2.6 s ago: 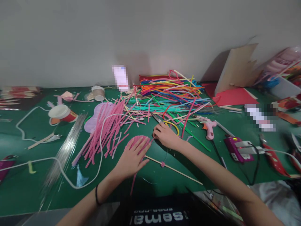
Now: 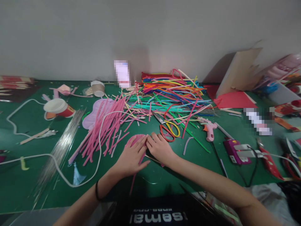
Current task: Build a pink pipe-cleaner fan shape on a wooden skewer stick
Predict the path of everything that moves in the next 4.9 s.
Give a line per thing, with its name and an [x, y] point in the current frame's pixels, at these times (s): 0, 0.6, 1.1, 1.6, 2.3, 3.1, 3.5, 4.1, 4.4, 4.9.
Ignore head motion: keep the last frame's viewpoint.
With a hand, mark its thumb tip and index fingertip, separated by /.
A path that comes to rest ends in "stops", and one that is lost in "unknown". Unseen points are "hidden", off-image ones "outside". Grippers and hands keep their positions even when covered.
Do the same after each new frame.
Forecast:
pink pipe-cleaner fan on wooden skewer: [139, 147] [140, 151] [140, 149] [141, 147] [139, 141] [140, 133] stops
left hand: [150, 162]/[151, 143] [144, 156]/[147, 139] [144, 156]/[152, 146] [145, 155]/[153, 145] [143, 143]/[145, 141] [147, 148]/[150, 135] [146, 149]/[149, 136] [145, 154]/[151, 141] [143, 150]/[148, 139] [144, 152]/[147, 140]
right hand: [149, 146]/[146, 141] [156, 149]/[147, 141] [158, 145]/[150, 137] [151, 158]/[154, 153] [154, 140]/[153, 138] [150, 166]/[148, 159] [162, 163]/[161, 160] [156, 150]/[154, 148] [158, 150]/[155, 149] [159, 152]/[157, 150]

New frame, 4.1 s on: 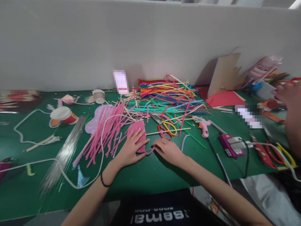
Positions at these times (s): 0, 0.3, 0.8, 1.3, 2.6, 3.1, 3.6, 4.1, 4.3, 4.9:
left hand: [145, 153]/[150, 140] [143, 150]/[147, 139] [144, 151]/[146, 139] [144, 150]/[148, 147] [148, 147]/[146, 147] [147, 149]/[147, 146] [143, 149]/[146, 147] [145, 154]/[146, 153] [143, 152]/[146, 151] [141, 148]/[147, 142]
right hand: [155, 148]/[153, 147] [156, 148]/[153, 147] [157, 149]/[156, 148] [159, 151]/[156, 146] [165, 152]/[163, 153] [163, 158]/[163, 160] [156, 151]/[155, 149] [149, 148]/[149, 149] [149, 147]/[147, 146] [153, 163]/[153, 162]

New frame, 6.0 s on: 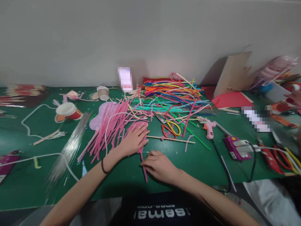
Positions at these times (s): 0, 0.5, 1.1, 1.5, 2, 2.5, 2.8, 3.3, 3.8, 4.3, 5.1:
pink pipe-cleaner fan on wooden skewer: [139, 134] [135, 138] [134, 138] [134, 138] [135, 144] [132, 130] [132, 124] [133, 126] [131, 126] [130, 123] [133, 122]
left hand: [148, 142]/[150, 132] [144, 144]/[147, 132] [143, 144]/[146, 133] [142, 144]/[146, 133] [137, 131]/[133, 124] [120, 119]/[123, 119] [142, 129]/[139, 120] [146, 130]/[136, 124] [144, 129]/[136, 124] [145, 127]/[140, 123] [147, 130]/[140, 126]
right hand: [145, 168]/[141, 167] [142, 167]/[141, 158] [139, 158]/[141, 157] [138, 155]/[142, 155] [144, 170]/[144, 170] [153, 136]/[151, 137] [155, 125]/[153, 126] [154, 123]/[153, 123] [152, 127]/[150, 125] stops

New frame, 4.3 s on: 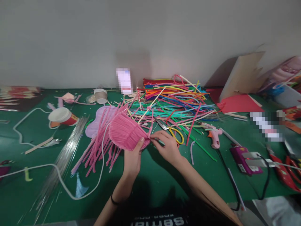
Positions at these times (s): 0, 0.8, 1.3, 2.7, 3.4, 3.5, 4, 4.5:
pink pipe-cleaner fan on wooden skewer: [128, 133] [131, 132] [128, 132] [122, 139] [110, 144] [112, 144] [121, 143] hidden
red and yellow handled scissors: [171, 132] [171, 132] [171, 132] [171, 133] [188, 137] [188, 138] [188, 134] [174, 132]
left hand: [145, 138]/[139, 133] [148, 141]/[140, 135] [146, 140]/[139, 132] [115, 139]/[123, 131] [112, 145]/[121, 135] [115, 145]/[123, 135] [115, 141]/[128, 128] unknown
right hand: [153, 140]/[149, 138] [153, 140]/[151, 136] [156, 137]/[154, 137] [169, 139]/[174, 135] [179, 146]/[181, 149] [179, 143]/[181, 147] [178, 137]/[181, 138] [164, 149]/[171, 132]

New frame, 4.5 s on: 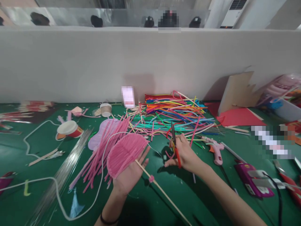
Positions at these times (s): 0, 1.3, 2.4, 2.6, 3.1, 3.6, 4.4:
pink pipe-cleaner fan on wooden skewer: hidden [127, 159] [127, 156] [127, 156] [128, 155] [129, 153] [133, 157]
red and yellow handled scissors: [174, 146] [164, 146] [164, 144] [163, 144] [164, 143] [171, 142] [173, 155]
right hand: [164, 164]/[171, 146] [169, 152]/[169, 142] [169, 149]/[169, 142] [169, 149]/[169, 143] [169, 148]/[171, 143] [171, 147]/[176, 146] [154, 147]/[155, 152]

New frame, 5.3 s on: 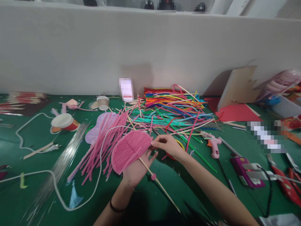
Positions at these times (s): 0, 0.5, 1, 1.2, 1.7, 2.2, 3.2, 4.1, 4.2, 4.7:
pink pipe-cleaner fan on wooden skewer: [131, 151] [137, 157] [139, 157] [139, 159] [140, 153] [139, 154] [140, 155] [144, 158] [145, 153] [144, 150]
left hand: [138, 148]/[143, 137] [127, 141]/[132, 138] [140, 138]/[143, 137] [142, 139]/[145, 138] [143, 138]/[144, 138] [142, 137]/[143, 135] [145, 138]/[147, 136] [139, 134]/[145, 137] [139, 137]/[144, 138] [143, 142]/[146, 139]
right hand: [151, 144]/[154, 146] [154, 143]/[155, 146] [156, 143]/[157, 145] [155, 143]/[157, 145] [155, 141]/[156, 143] [155, 141]/[154, 143] [153, 142]/[154, 144] [154, 142]/[155, 144] [156, 139]/[156, 140] [160, 132]/[159, 140]

